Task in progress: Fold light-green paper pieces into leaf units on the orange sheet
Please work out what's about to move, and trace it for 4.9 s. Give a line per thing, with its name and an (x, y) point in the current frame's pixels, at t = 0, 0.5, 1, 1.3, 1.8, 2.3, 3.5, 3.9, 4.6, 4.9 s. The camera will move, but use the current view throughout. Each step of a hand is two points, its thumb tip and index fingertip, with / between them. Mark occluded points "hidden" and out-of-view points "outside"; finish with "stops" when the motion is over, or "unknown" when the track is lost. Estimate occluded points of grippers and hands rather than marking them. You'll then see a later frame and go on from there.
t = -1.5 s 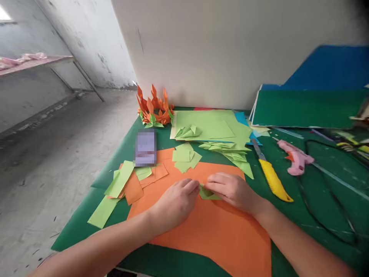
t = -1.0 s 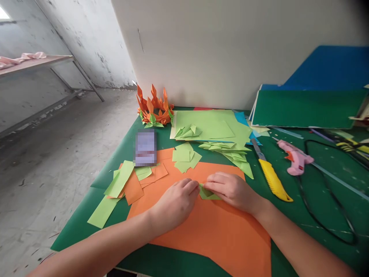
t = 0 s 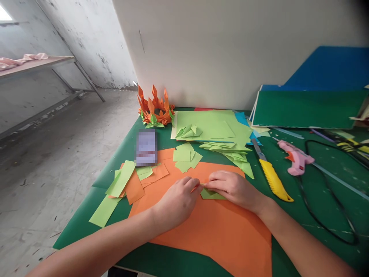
folded light-green paper leaf: (210, 194) (210, 193) (210, 192) (210, 192) (209, 191) (205, 186) stops
left hand: (193, 195)/(202, 190) (193, 195)/(202, 191) (194, 195)/(202, 190) (192, 197)/(205, 191) (196, 196)/(210, 188) (202, 195)/(203, 189) (198, 186)/(203, 187) (195, 185)/(203, 188) stops
right hand: (210, 186)/(204, 189) (214, 185)/(208, 187) (214, 186)/(213, 191) (217, 185)/(212, 190) (221, 187)/(211, 189) (209, 198)/(208, 195) (208, 185)/(209, 189) (208, 186)/(211, 190) (208, 185)/(210, 189) (207, 184)/(208, 188)

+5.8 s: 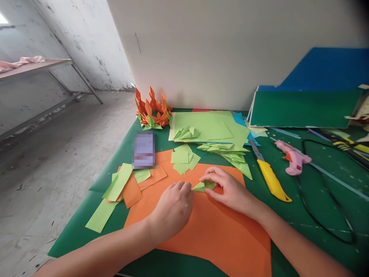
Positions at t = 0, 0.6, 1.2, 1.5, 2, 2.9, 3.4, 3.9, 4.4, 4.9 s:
left hand: (184, 200)/(186, 206) (191, 193)/(194, 194) (193, 189)/(199, 191) (199, 198)/(206, 193) (196, 198)/(206, 190) stops
right hand: (209, 188)/(201, 184) (210, 189)/(204, 185) (208, 181)/(204, 181) (211, 183)/(209, 186) (209, 181)/(210, 186) (211, 183)/(208, 188) stops

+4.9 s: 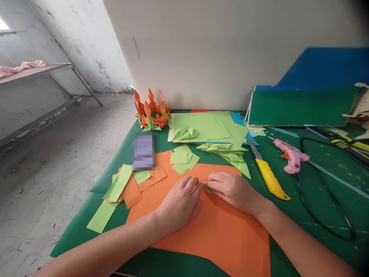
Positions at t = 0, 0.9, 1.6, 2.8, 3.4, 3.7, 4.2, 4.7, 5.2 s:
folded light-green paper leaf: (206, 187) (209, 188) (202, 188) (202, 188) (200, 188) (200, 188) (205, 187) (173, 166) (181, 136)
left hand: (197, 199)/(203, 190) (194, 197)/(198, 190) (201, 190)/(198, 194) (196, 185)/(200, 191) (192, 185)/(201, 187) (197, 190)/(198, 189) (195, 188)/(196, 196) (178, 165)/(178, 170) (183, 147)/(181, 143)
right hand: (210, 185)/(207, 189) (222, 183)/(212, 185) (208, 192)/(205, 195) (209, 185)/(208, 189) (207, 184)/(205, 186) (206, 184)/(205, 187) (203, 186)/(208, 192) (213, 175)/(218, 181) (206, 188)/(208, 192)

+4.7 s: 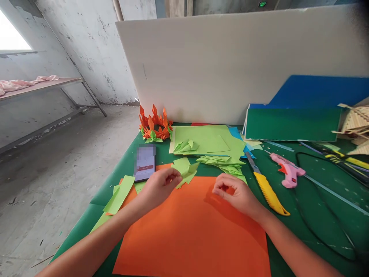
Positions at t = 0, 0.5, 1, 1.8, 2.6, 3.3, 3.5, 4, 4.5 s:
folded light-green paper leaf: (175, 178) (183, 148) (183, 148) (183, 148) (183, 148) hidden hidden hidden hidden
light-green paper square: (182, 165) (182, 165) (180, 168) (194, 181) (192, 197) stops
light-green paper square: hidden hidden hidden hidden hidden (178, 169) (183, 191) (189, 216) (189, 216)
small light-green paper piece: (193, 168) (193, 168) (193, 168) (193, 168) (193, 168) (193, 168) (193, 168) (193, 168) (207, 169)
left hand: (180, 177)/(180, 182) (185, 159)/(183, 156) (189, 178)/(187, 160) (198, 187)/(202, 176) (188, 176)/(192, 165) (182, 164)/(184, 153) (190, 183)/(194, 172) (185, 175)/(188, 163) (183, 163)/(187, 161)
right hand: (214, 188)/(219, 195) (207, 201)/(209, 206) (207, 202)/(209, 206) (208, 198)/(211, 203) (213, 191)/(210, 194) (213, 188)/(209, 191) (213, 189)/(208, 189) (203, 198)/(195, 182) (216, 185)/(213, 175)

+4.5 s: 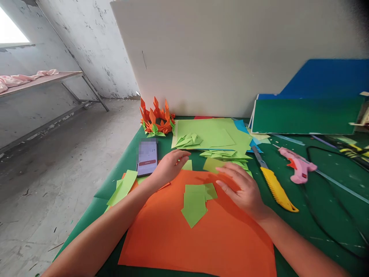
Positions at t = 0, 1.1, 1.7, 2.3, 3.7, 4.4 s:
small light-green paper piece: (212, 165) (207, 193) (220, 175) (203, 191) (200, 193) (203, 190)
small light-green paper scrap: (187, 165) (183, 160) (197, 177) (189, 197) (189, 196) hidden
left hand: (186, 158)/(190, 156) (181, 163)/(184, 152) (200, 178)/(201, 177) (200, 209)/(199, 193) (209, 203)/(203, 189) (204, 194)/(202, 186)
right hand: (220, 180)/(217, 170) (216, 186)/(207, 183) (231, 178)/(227, 177) (212, 197)/(205, 199) (212, 195)/(208, 196) (210, 190)/(213, 197)

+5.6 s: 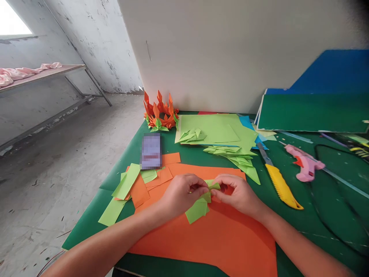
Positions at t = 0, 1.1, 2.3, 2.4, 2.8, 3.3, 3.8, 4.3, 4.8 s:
small light-green paper piece: (212, 185) (212, 180) (211, 184) (211, 184) (210, 184) (210, 186) (207, 187) (204, 187) (204, 185)
left hand: (205, 189)/(206, 191) (198, 184)/(197, 187) (206, 179)/(205, 185) (207, 179)/(205, 184) (205, 177)/(205, 183) (209, 183)/(204, 183) (200, 182)/(201, 183) (200, 188)/(203, 187) (199, 188)/(203, 184)
right hand: (212, 189)/(216, 195) (220, 176)/(221, 179) (217, 181)/(214, 174) (218, 182)/(214, 175) (220, 180)/(214, 177) (219, 181)/(212, 178) (211, 190)/(209, 193) (207, 192)/(206, 196) (209, 191)/(211, 196)

